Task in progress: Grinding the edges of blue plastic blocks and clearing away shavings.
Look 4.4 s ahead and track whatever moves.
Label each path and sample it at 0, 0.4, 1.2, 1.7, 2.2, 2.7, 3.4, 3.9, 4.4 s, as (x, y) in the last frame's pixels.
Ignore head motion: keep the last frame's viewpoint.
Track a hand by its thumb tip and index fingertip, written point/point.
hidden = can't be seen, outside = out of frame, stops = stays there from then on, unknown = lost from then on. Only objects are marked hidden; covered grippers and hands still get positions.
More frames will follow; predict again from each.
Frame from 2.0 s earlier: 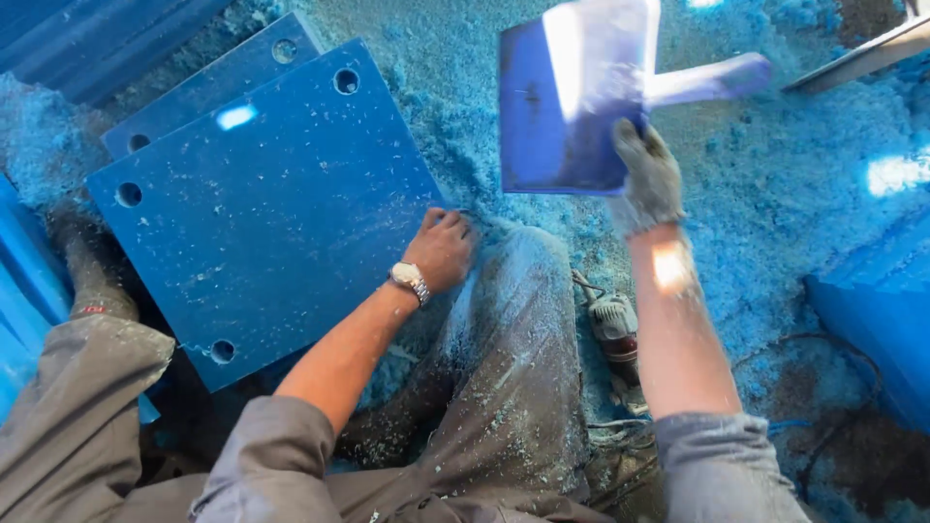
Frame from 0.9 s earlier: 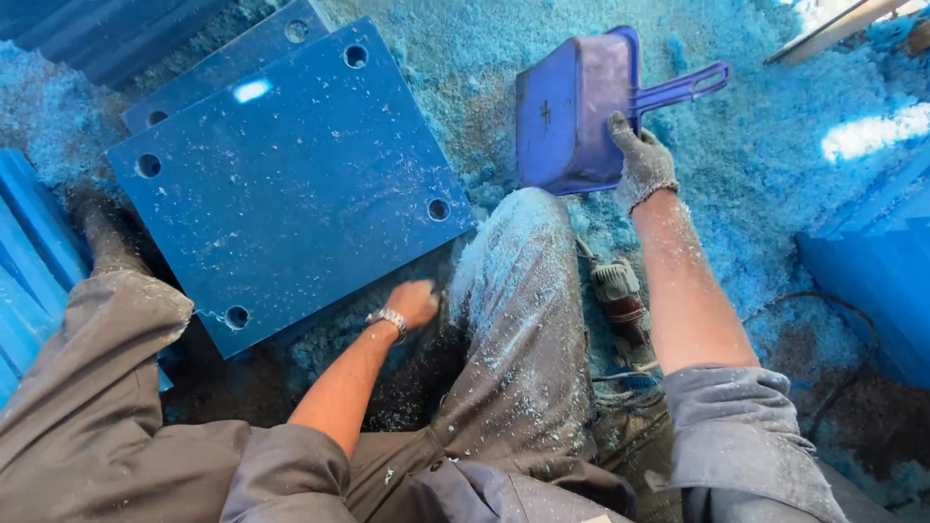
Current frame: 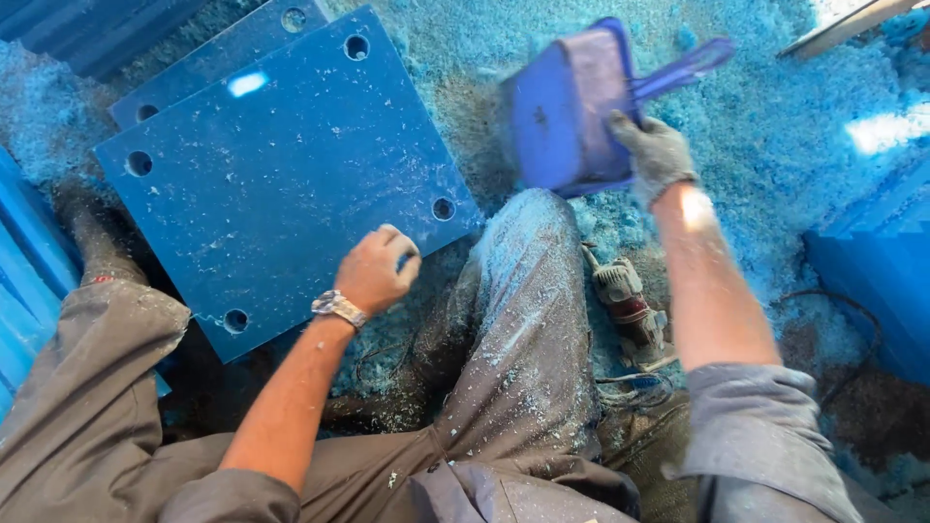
purple plastic dustpan: (574, 113) (726, 131) (634, 48) (441, 24) (760, 72) outside outside outside (710, 63)
left hand: (416, 264)/(411, 261) (409, 209)/(395, 187) (433, 190)/(422, 167) (434, 188)/(422, 165) (434, 190)/(423, 166) (432, 179)/(418, 153) stops
right hand: (614, 119)/(610, 117) (751, 154)/(756, 153) (685, 49)/(693, 50) (487, 16)/(486, 25) (798, 72)/(810, 79) outside outside outside (747, 72)/(752, 84)

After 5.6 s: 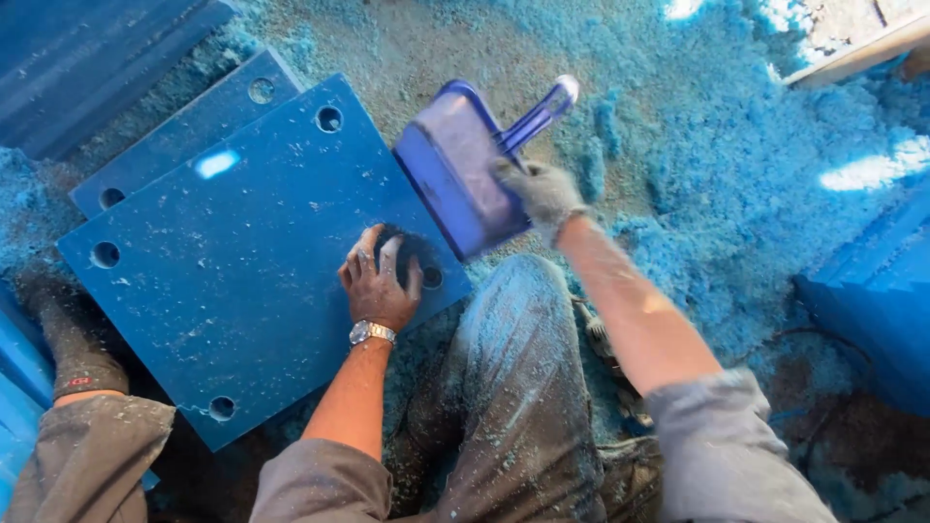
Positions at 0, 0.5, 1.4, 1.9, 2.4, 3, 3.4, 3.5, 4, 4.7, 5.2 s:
purple plastic dustpan: (465, 167) (724, 163) (569, 51) (840, 164) (729, 232) (804, 373) (829, 457) (766, 417) stops
corded handheld trim router: (610, 356) (610, 356) (610, 356) (610, 356) (610, 356) (610, 356) (610, 356) (610, 356) (610, 342) (817, 337) (815, 321)
left hand: (412, 261)/(399, 239) (411, 255)/(399, 235) (414, 251)/(402, 229) (414, 251)/(403, 231) (412, 277)/(398, 250) (428, 325)/(415, 306) (429, 319)/(417, 303) (432, 322)/(422, 307) (432, 325)/(425, 315) (475, 345)/(471, 328) (618, 409)/(619, 371)
right hand: (522, 163)/(519, 171) (746, 184)/(752, 185) (604, 64)/(603, 62) (861, 169)/(859, 180) (776, 241)/(774, 254) (847, 359)/(864, 353) (879, 385)/(890, 392) (662, 386)/(679, 363) (601, 367)/(628, 352) (870, 381)/(871, 354) (809, 408)/(861, 340)

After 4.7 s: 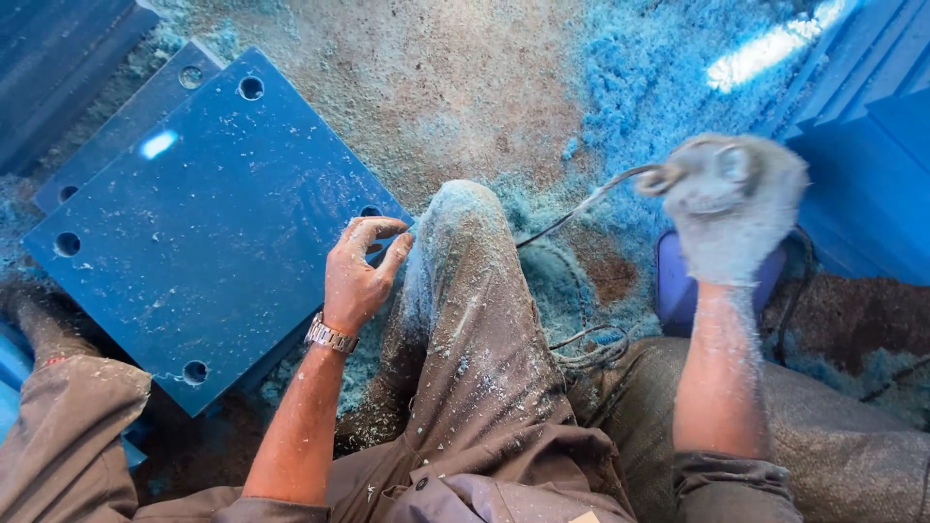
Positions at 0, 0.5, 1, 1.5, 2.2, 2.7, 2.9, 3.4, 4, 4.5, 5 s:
corded handheld trim router: (712, 171) (684, 135) (531, 195) (390, 121) (365, 121) (435, 182) (436, 194) (446, 141) (410, 149) (435, 166) (453, 160)
left hand: (407, 238)/(403, 227) (507, 222)/(498, 185) (524, 257)/(537, 149) (419, 169)/(379, 79) (372, 163)/(320, 74) (411, 222)/(362, 140) (404, 249)/(358, 154) (347, 242)/(294, 185) (348, 355)/(341, 329) (367, 357)/(368, 352) (365, 248)/(370, 214)
right hand: (729, 162)/(734, 148) (660, 175)/(683, 100) (506, 203)/(498, 113) (596, 246)/(603, 238) (407, 309)/(404, 286) (384, 196)/(401, 140) (391, 188)/(408, 133) (437, 291)/(447, 243) (343, 246)/(353, 183) (386, 207)/(400, 144) (386, 188)/(405, 158)

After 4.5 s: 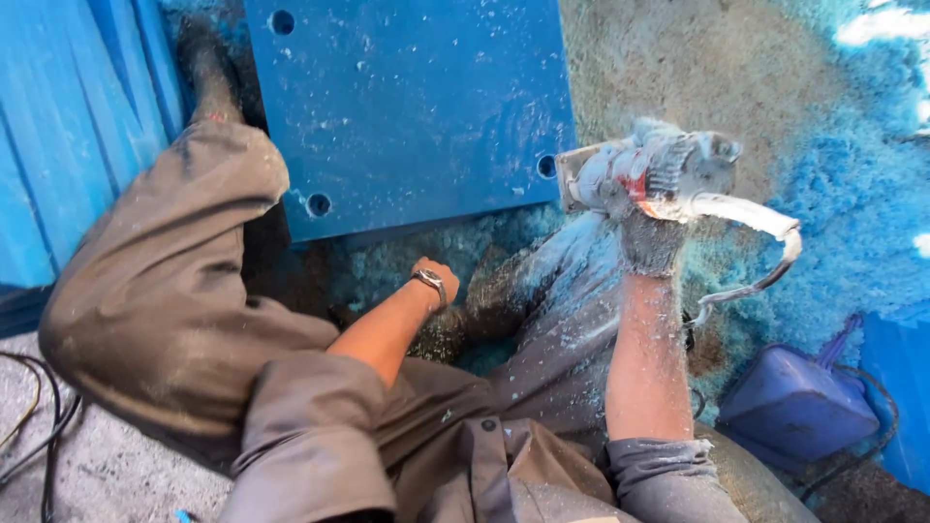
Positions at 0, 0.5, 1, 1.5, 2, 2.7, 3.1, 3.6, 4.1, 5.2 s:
corded handheld trim router: (647, 173) (671, 168) (639, 167) (642, 184) (631, 195) (619, 188) (613, 198) (609, 202) (604, 206) (608, 197)
blue plastic block with four corner holes: (414, 94) (414, 94) (412, 61) (419, 66) stops
left hand: (444, 282)/(444, 277) (529, 198)/(558, 172) (506, 191)/(531, 163) (639, 212)/(675, 139) (633, 230)/(669, 160) (531, 219)/(546, 174) (558, 235)/(558, 176) stops
right hand: (606, 187)/(667, 142) (618, 171)/(656, 157) (608, 171)/(625, 149) (622, 160)/(641, 135) (619, 173)/(651, 147) (589, 183)/(608, 168) (577, 196)/(599, 183) (592, 221)/(612, 212) (618, 293)/(634, 286) (573, 198)/(588, 190)

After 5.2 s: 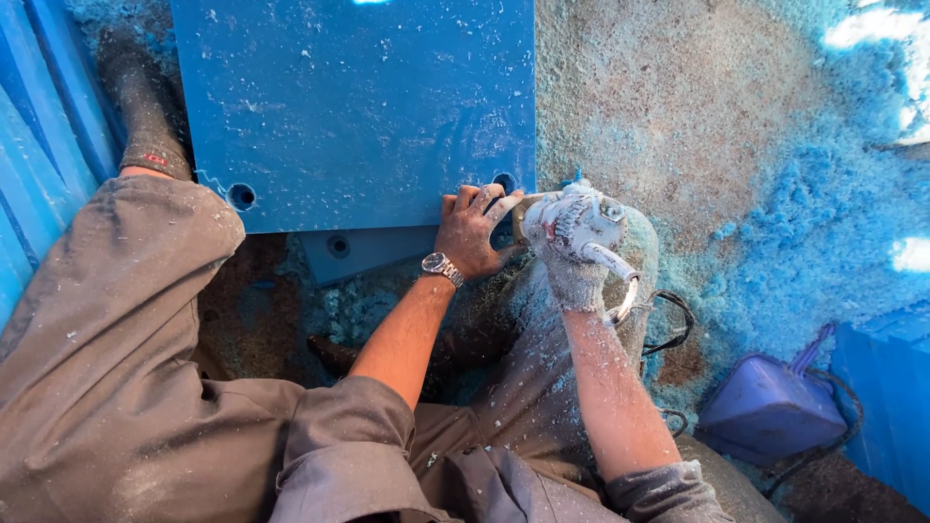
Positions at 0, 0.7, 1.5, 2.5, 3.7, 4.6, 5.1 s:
corded handheld trim router: (574, 222) (581, 218) (579, 211) (579, 202) (578, 177) (578, 163) (580, 154)
right hand: (538, 223)/(553, 215) (538, 220)/(560, 197) (567, 202)/(563, 200) (542, 207)/(554, 182) (527, 189)/(551, 161) (528, 176)/(552, 151) (527, 166)/(551, 148)

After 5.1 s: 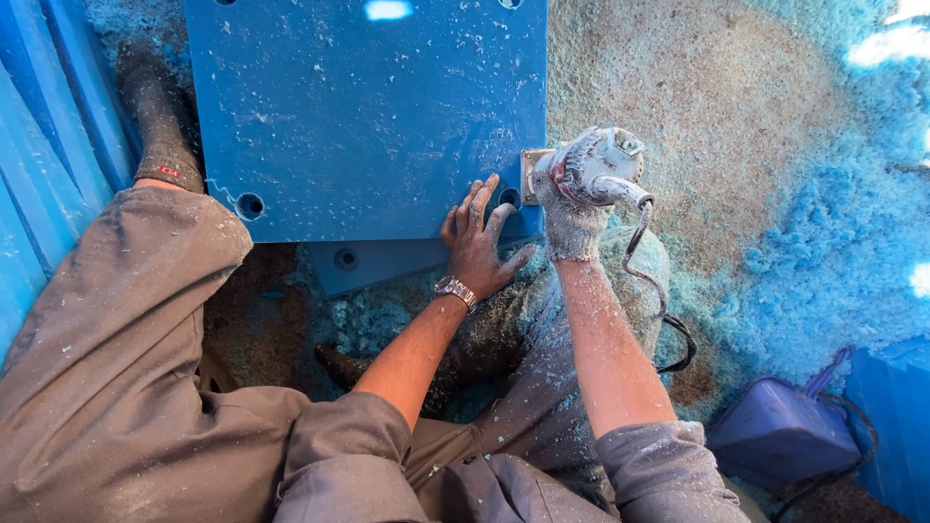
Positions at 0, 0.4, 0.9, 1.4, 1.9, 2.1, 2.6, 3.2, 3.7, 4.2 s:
corded handheld trim router: (590, 169) (591, 164) (592, 156) (593, 148) (594, 138) (593, 136) (594, 124) (597, 113) (599, 101) (602, 90)
right hand: (537, 178)/(561, 160) (538, 174)/(560, 156) (539, 167)/(562, 146) (539, 161)/(567, 137) (539, 151)/(568, 130) (539, 147)/(568, 126) (539, 140)/(565, 117) (540, 130)/(568, 114) (541, 118)/(572, 95) (545, 106)/(573, 85)

